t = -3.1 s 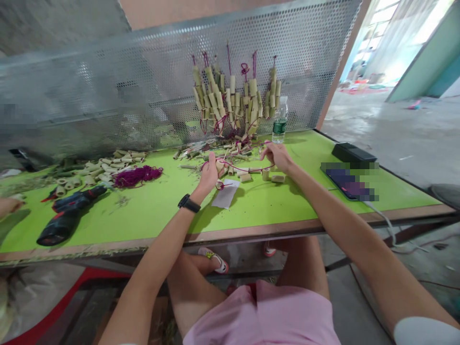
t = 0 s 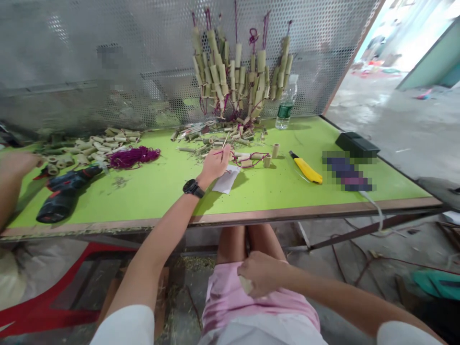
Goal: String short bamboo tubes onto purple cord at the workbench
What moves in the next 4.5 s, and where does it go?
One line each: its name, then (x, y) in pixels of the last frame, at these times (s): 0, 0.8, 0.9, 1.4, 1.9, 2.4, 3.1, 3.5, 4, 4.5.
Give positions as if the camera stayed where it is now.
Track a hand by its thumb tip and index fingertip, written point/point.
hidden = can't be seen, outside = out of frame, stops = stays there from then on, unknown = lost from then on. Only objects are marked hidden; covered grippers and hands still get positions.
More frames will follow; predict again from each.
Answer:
short bamboo tube: (246, 284) (271, 143) (269, 147) (265, 134) stops
left hand: (230, 145)/(225, 164) (228, 143)/(221, 163) (227, 143)/(221, 164) (234, 150)/(233, 164) (235, 153)/(234, 161) (236, 151)/(235, 162) (233, 151)/(235, 158) stops
right hand: (244, 286)/(241, 286) (264, 152)/(267, 146) (263, 155)/(267, 150) (236, 164)/(231, 155) (235, 158)/(236, 164) (241, 148)/(241, 155) (236, 156)/(239, 163) (241, 154)/(245, 163) (238, 153)/(243, 163) (238, 151)/(238, 158)

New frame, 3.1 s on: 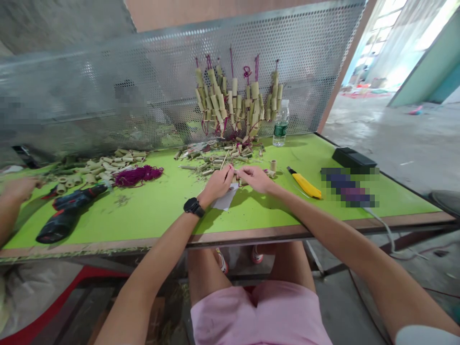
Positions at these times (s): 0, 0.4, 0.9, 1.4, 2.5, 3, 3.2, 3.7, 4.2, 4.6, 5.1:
left hand: (232, 168)/(234, 175) (232, 168)/(233, 174) (235, 170)/(235, 176) (235, 170)/(235, 175) (236, 177)/(241, 173) (235, 178)/(242, 172) (235, 178)/(242, 172) (239, 177)/(243, 171) (243, 179)/(244, 173) stops
right hand: (234, 173)/(238, 180) (239, 171)/(243, 180) (236, 170)/(241, 179) (236, 169)/(237, 175) (240, 176)/(241, 179) (240, 176)/(240, 180) (240, 176)/(241, 180) (243, 171)/(248, 181) stops

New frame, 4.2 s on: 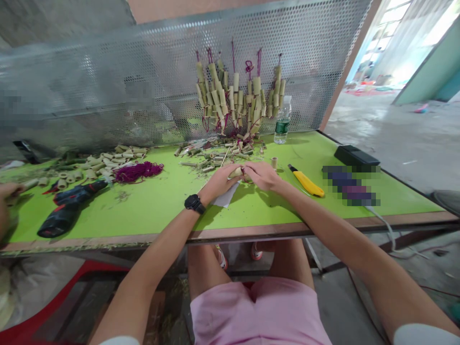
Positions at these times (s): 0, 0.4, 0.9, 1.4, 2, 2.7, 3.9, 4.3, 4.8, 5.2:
left hand: (243, 176)/(245, 170) (242, 175)/(244, 170) (242, 174)/(243, 173) (242, 172)/(243, 174) (240, 170)/(240, 173) (240, 169)/(237, 165) stops
right hand: (243, 167)/(246, 178) (243, 169)/(246, 178) (242, 170)/(245, 178) (242, 168)/(243, 176) (243, 165)/(251, 173) (247, 159)/(249, 170) (241, 160)/(241, 165) (242, 158)/(245, 168) (243, 164)/(250, 172) (240, 167)/(244, 176)

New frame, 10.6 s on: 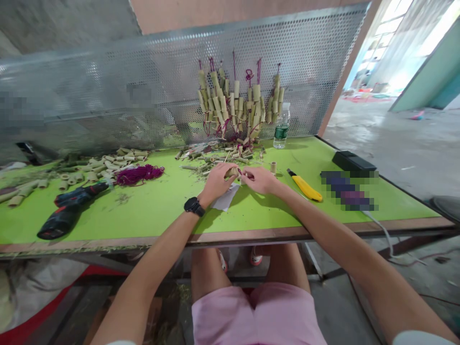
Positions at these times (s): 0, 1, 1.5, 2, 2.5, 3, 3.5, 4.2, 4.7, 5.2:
purple cord: (239, 173) (243, 176) (252, 175) (257, 172) (259, 171) (253, 175) (242, 179) (258, 174) (264, 172) (259, 172)
short bamboo tube with paper tag: (233, 172) (233, 173) (224, 175) (218, 183) (218, 183) (222, 180) (221, 182) (219, 185) (231, 180) (231, 179)
left hand: (237, 174)/(237, 168) (238, 175)/(239, 167) (224, 163)/(223, 162) (206, 157)/(207, 166) (206, 158)/(207, 167) (231, 165)/(232, 170) (242, 172)/(241, 180) (224, 158)/(222, 174) (236, 174)/(236, 173) (238, 180)/(237, 176)
right hand: (241, 177)/(243, 180) (241, 175)/(238, 173) (254, 156)/(252, 156) (273, 144)/(268, 144) (276, 140)/(272, 141) (251, 158)/(245, 154) (248, 173)/(234, 159) (278, 145)/(274, 141) (290, 136)/(286, 141) (263, 145)/(262, 149)

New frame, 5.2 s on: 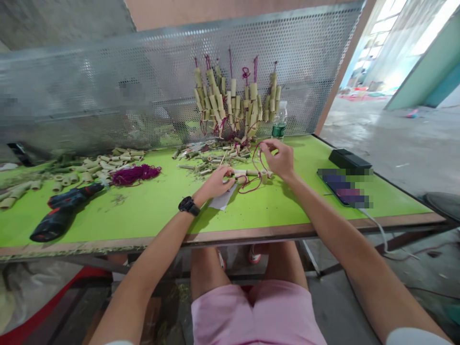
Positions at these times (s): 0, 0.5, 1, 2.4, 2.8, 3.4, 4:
purple cord: (256, 171) (245, 178) (244, 164) (264, 157) (255, 189) (246, 188) (241, 180)
left hand: (235, 179)/(235, 175) (243, 172)/(243, 162) (236, 166)/(235, 176) (232, 169)/(229, 177) (232, 165)/(232, 174) (234, 163)/(233, 173) (233, 164)/(228, 174)
right hand: (260, 143)/(259, 148) (237, 169)/(238, 173) (261, 145)/(264, 151) unknown

